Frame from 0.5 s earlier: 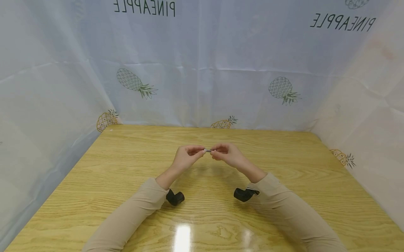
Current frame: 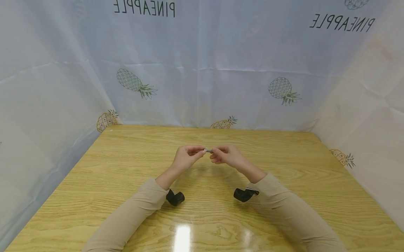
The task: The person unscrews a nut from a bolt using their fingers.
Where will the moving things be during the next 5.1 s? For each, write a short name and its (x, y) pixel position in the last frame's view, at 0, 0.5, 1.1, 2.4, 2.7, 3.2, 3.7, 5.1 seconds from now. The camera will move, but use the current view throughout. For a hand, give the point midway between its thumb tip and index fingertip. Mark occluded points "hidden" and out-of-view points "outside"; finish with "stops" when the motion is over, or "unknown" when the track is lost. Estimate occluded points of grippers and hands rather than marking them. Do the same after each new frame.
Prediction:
small silver nut: (213, 150) (213, 150) (213, 150) (213, 151) (213, 150) (213, 151) (214, 151) (220, 157)
right hand: (211, 152) (211, 151) (211, 151) (210, 152) (211, 153) (211, 153) (212, 154) (220, 158)

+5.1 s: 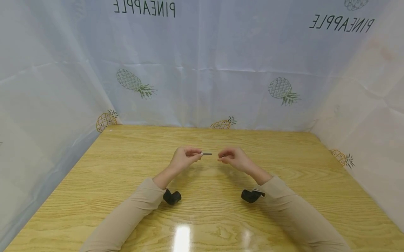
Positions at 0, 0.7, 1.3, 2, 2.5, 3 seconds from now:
silver metal bolt: (206, 153) (205, 159) (203, 164) (201, 167) stops
small silver nut: (220, 157) (224, 162) stops
left hand: (202, 155) (201, 160) (199, 165) (198, 167) stops
right hand: (220, 159) (222, 165) stops

